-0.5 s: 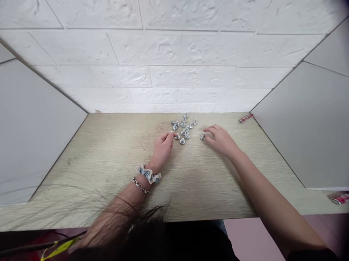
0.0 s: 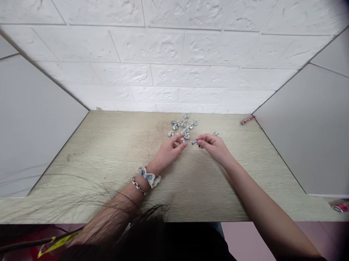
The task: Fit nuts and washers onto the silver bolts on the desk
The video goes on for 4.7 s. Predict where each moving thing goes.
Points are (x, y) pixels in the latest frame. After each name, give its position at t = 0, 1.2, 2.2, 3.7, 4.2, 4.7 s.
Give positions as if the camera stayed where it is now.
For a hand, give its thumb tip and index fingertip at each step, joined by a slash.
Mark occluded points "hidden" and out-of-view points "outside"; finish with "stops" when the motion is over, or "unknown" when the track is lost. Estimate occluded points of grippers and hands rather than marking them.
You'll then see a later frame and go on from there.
silver bolt: (216, 134) (216, 134) (204, 137) (195, 146) (190, 148) (192, 152)
flat silver washer: hidden (216, 136) (202, 137) (194, 146) (190, 149) hidden
thin metal hex key: (195, 143) (195, 186) (191, 160) hidden hidden hidden
left hand: (186, 144)/(186, 136) (197, 187)/(195, 189) (193, 164)/(191, 163) (185, 150)/(184, 145) (192, 154)/(193, 146) (194, 156)/(196, 150)
right hand: (197, 142)/(195, 142) (194, 147)/(195, 148) (206, 137)/(208, 135) (197, 143)/(199, 141) (194, 147)/(196, 145) (193, 146)/(192, 157)

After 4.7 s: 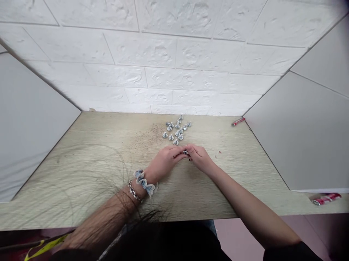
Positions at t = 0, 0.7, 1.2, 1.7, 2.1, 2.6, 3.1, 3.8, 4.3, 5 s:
silver bolt: (186, 152) (184, 150) (186, 148) (184, 145) (183, 145) (182, 144) (180, 143) (176, 138) (184, 147) (181, 144)
thin metal hex key: hidden hidden (174, 153) (170, 151) (170, 151) (170, 150) (168, 148) (171, 150) (173, 152) (170, 149)
left hand: (187, 156)/(189, 150) (185, 154)/(188, 146) (185, 153)/(185, 145) (182, 149)/(183, 141) (181, 149)/(182, 142) (181, 148)/(182, 142) (179, 146)/(179, 141) (176, 142)/(176, 137) (183, 151)/(184, 144) (180, 148)/(181, 141)
right hand: (186, 146)/(186, 157) (186, 146)/(186, 150) (192, 144)/(192, 140) (184, 150)/(192, 155) (185, 156)/(182, 137) (181, 157)/(180, 139) (186, 155)/(190, 159) (185, 155)/(196, 167) (186, 152)/(184, 143) (188, 147)/(193, 160)

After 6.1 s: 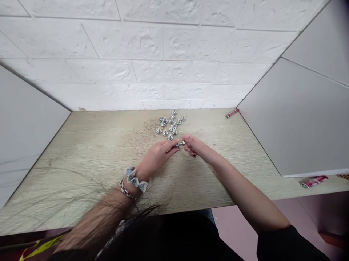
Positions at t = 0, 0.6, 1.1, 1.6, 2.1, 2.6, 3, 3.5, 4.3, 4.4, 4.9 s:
right hand: (183, 137)/(182, 144) (184, 135)/(183, 150) (182, 150)/(177, 141) (181, 138)/(186, 148) (180, 141)/(190, 146) (179, 144)/(184, 147) (179, 145)/(184, 147) (178, 146)/(183, 147) (177, 147)/(173, 146) (177, 147)/(173, 146) (178, 144)/(174, 143)

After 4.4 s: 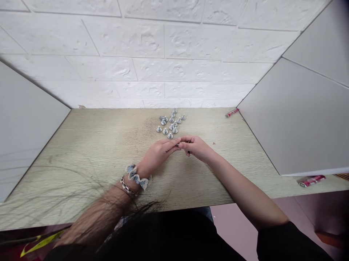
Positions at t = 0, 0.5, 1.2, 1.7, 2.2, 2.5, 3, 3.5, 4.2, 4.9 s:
silver bolt: (178, 143) (178, 143) (178, 143) (178, 141) (178, 142) (174, 134) (172, 132) (175, 135) (180, 140) (179, 139)
left hand: (180, 149)/(183, 141) (179, 147)/(183, 138) (178, 148)/(181, 139) (178, 146)/(178, 137) (178, 146)/(181, 137) (172, 138)/(173, 130) (170, 136)/(170, 128) (173, 139)/(173, 131) (178, 145)/(180, 137) (178, 143)/(179, 135)
right hand: (177, 146)/(173, 144) (178, 143)/(174, 141) (177, 143)/(172, 143) (177, 143)/(174, 144) (177, 143)/(173, 141) (181, 139)/(181, 138) (180, 143)/(179, 142) (185, 141)/(183, 141) (177, 142)/(176, 139) (179, 136)/(178, 135)

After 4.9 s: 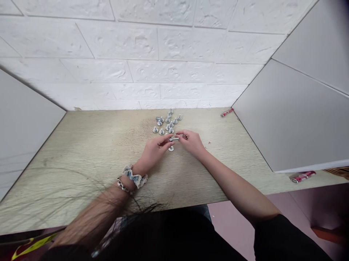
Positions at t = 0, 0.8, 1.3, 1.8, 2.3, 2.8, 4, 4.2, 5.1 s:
left hand: (173, 143)/(174, 135) (174, 144)/(175, 136) (172, 141)/(172, 134) (171, 139)/(172, 133) (171, 139)/(174, 137) (175, 141)/(176, 137) (174, 140)/(177, 141) (174, 140)/(177, 143) (176, 145)/(178, 147)
right hand: (175, 137)/(174, 136) (175, 136)/(173, 137) (177, 135)/(175, 135) (176, 137)/(174, 135) (176, 137)/(173, 134) (178, 135)/(178, 143) (177, 139)/(176, 140) (176, 140)/(175, 140) (174, 143)/(170, 136)

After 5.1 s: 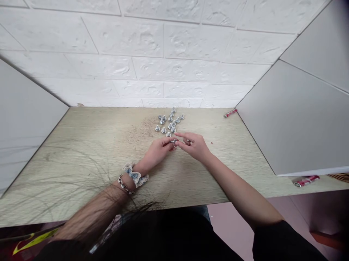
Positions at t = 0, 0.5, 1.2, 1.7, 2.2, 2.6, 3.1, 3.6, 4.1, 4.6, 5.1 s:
small silver nut: (176, 141) (179, 143) (174, 138) (172, 135) (176, 141) (174, 141) (175, 142) hidden hidden hidden hidden
left hand: (178, 144)/(180, 146) (179, 146)/(179, 152) (178, 142)/(178, 143) (176, 140)/(176, 141) (182, 146)/(180, 150) (180, 145)/(178, 149) (181, 146)/(183, 145) (179, 142)/(184, 138) (180, 143)/(184, 142) (178, 140)/(175, 132) (181, 145)/(175, 132)
right hand: (176, 142)/(173, 135) (173, 145)/(172, 140) (186, 132)/(177, 133) (182, 138)/(175, 145) (177, 142)/(170, 135) (176, 144)/(168, 137) (175, 142)/(172, 140) (175, 141)/(181, 142) (177, 139)/(172, 146) (194, 131)/(195, 151) (181, 136)/(169, 140)

